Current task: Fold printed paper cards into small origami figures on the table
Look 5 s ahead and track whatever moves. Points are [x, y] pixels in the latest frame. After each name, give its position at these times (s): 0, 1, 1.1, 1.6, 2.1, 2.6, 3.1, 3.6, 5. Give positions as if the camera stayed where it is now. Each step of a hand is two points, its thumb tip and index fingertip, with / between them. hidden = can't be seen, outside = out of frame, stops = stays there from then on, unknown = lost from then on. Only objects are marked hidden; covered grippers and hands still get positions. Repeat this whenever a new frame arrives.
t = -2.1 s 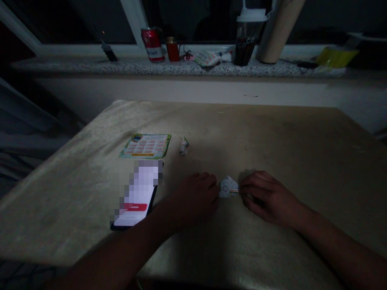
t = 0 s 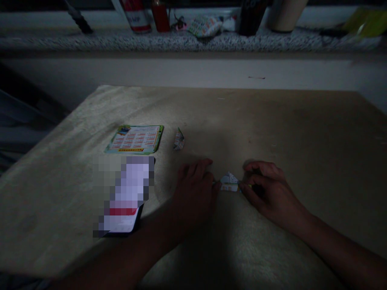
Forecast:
partly folded printed paper card: [229, 183] [231, 181] [231, 182] [232, 181] [232, 181] [231, 179] [237, 184] [240, 190] [242, 199]
left hand: [217, 183]/[213, 184] [219, 189]/[228, 187] [221, 191]/[229, 189] [226, 192]/[228, 192] [225, 192]/[228, 192] [229, 190]/[229, 189] [231, 187]/[230, 189] [232, 198]/[232, 203] [234, 202]/[231, 208]
right hand: [244, 184]/[248, 192] [244, 184]/[249, 192] [244, 184]/[249, 192] [243, 183]/[249, 192] [241, 190]/[241, 185] [240, 189]/[237, 187] [245, 189]/[243, 187] [247, 199]/[241, 199] [248, 201]/[249, 202]

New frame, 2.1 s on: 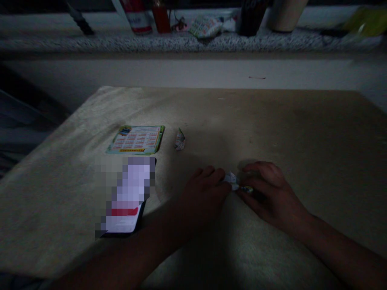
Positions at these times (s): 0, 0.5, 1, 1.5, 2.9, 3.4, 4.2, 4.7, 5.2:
partly folded printed paper card: [233, 181] [232, 179] [238, 184] [241, 189] [243, 199] [240, 200] [241, 205] stops
left hand: [226, 192]/[229, 192] [230, 190]/[230, 189] [232, 187]/[231, 189] [233, 198]/[234, 203] [236, 202]/[232, 208] [236, 203]/[233, 206] [238, 204]/[231, 207] [239, 208]/[231, 213] [235, 208]/[228, 212]
right hand: [242, 190]/[242, 185] [241, 189]/[238, 187] [246, 189]/[244, 187] [248, 199]/[243, 199] [249, 201]/[250, 202] [250, 200]/[253, 203] [249, 200]/[255, 209] [251, 207]/[273, 222] [270, 207]/[281, 222]

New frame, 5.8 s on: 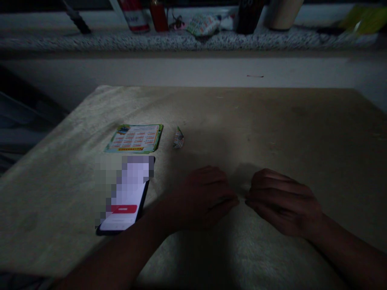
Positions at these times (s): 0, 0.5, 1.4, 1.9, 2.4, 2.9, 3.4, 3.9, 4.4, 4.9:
partly folded printed paper card: [241, 200] [245, 204] [244, 205] [246, 206] [247, 211] [248, 210] [256, 211] [264, 199] [264, 188] [268, 187]
left hand: [238, 203]/[231, 203] [245, 208]/[234, 209] [246, 206]/[235, 211] [252, 214]/[234, 214] [255, 219]/[232, 215] [256, 222]/[224, 216] [255, 227]/[213, 218] [245, 204]/[231, 212] [241, 194]/[228, 206] [246, 195]/[242, 209]
right hand: [250, 202]/[247, 203] [248, 206]/[244, 208] [251, 207]/[245, 209] [253, 210]/[246, 213] [256, 211]/[248, 214] [256, 213]/[246, 213] [255, 212]/[248, 215] [263, 197]/[265, 203] [249, 196]/[252, 202] [245, 198]/[249, 208]

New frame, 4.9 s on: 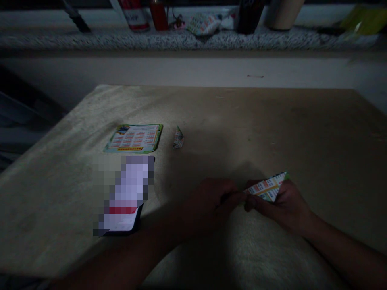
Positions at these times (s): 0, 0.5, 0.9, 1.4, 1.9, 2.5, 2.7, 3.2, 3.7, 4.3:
partly folded printed paper card: [268, 188] [268, 186] [270, 187] [272, 194] [270, 189] [269, 187] [269, 189] [266, 191] [265, 191] [259, 188]
left hand: [246, 196]/[242, 210] [242, 204]/[244, 204] [245, 207]/[246, 204] [244, 205]/[238, 208] [244, 199]/[239, 193] [242, 199]/[239, 204] [241, 205]/[238, 214] [242, 210]/[233, 214] [242, 210]/[234, 218] [237, 205]/[229, 212]
right hand: [245, 200]/[249, 209] [251, 197]/[256, 208] [248, 200]/[255, 211] [246, 203]/[250, 212] [245, 200]/[254, 208] [245, 198]/[256, 204] [248, 202]/[252, 208] [247, 203]/[248, 210] [248, 200]/[254, 212] [245, 200]/[255, 210]

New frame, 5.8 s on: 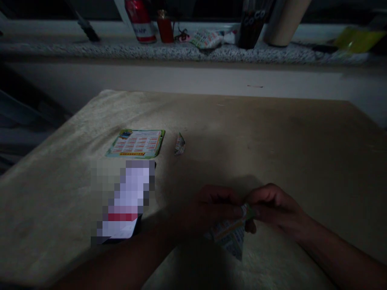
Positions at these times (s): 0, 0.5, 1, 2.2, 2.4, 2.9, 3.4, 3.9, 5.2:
partly folded printed paper card: [232, 233] [233, 234] [234, 231] [236, 228] [236, 227] [236, 222] [235, 223] [254, 186] [232, 180]
left hand: [247, 214]/[245, 219] [248, 216]/[244, 223] [244, 215]/[239, 225] [242, 207]/[237, 223] [242, 207]/[237, 221] [242, 205]/[234, 218] [243, 205]/[236, 217] [233, 195]/[232, 193] [221, 187]/[221, 184]
right hand: [251, 217]/[246, 222] [248, 221]/[248, 229] [244, 218]/[248, 224] [244, 207]/[249, 218] [244, 209]/[249, 216] [245, 210]/[246, 211] [245, 209]/[246, 211] [264, 183]/[268, 184] [250, 182]/[249, 183]

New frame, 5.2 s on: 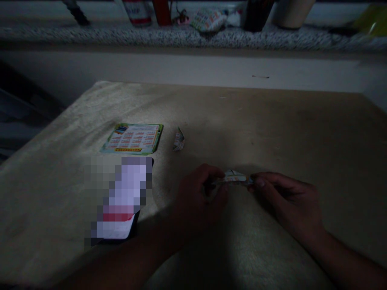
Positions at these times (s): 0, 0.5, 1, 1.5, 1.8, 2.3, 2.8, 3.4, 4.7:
partly folded printed paper card: [234, 179] [234, 180] [239, 179] [236, 191] [237, 193] [232, 200] [237, 196] [236, 203] [234, 197]
left hand: [223, 187]/[222, 183] [222, 190]/[226, 184] [232, 187]/[228, 175] [238, 195]/[236, 193] [239, 196]/[238, 197] [236, 201]/[232, 208] [230, 195]/[238, 199] [236, 201]/[240, 207] [233, 190]/[232, 194]
right hand: [254, 181]/[252, 183] [245, 190]/[246, 179] [249, 187]/[250, 180] [247, 195]/[247, 199] [246, 196]/[247, 200] [244, 202]/[242, 206] [245, 198]/[245, 204] [242, 199]/[243, 207] [247, 199]/[249, 202]

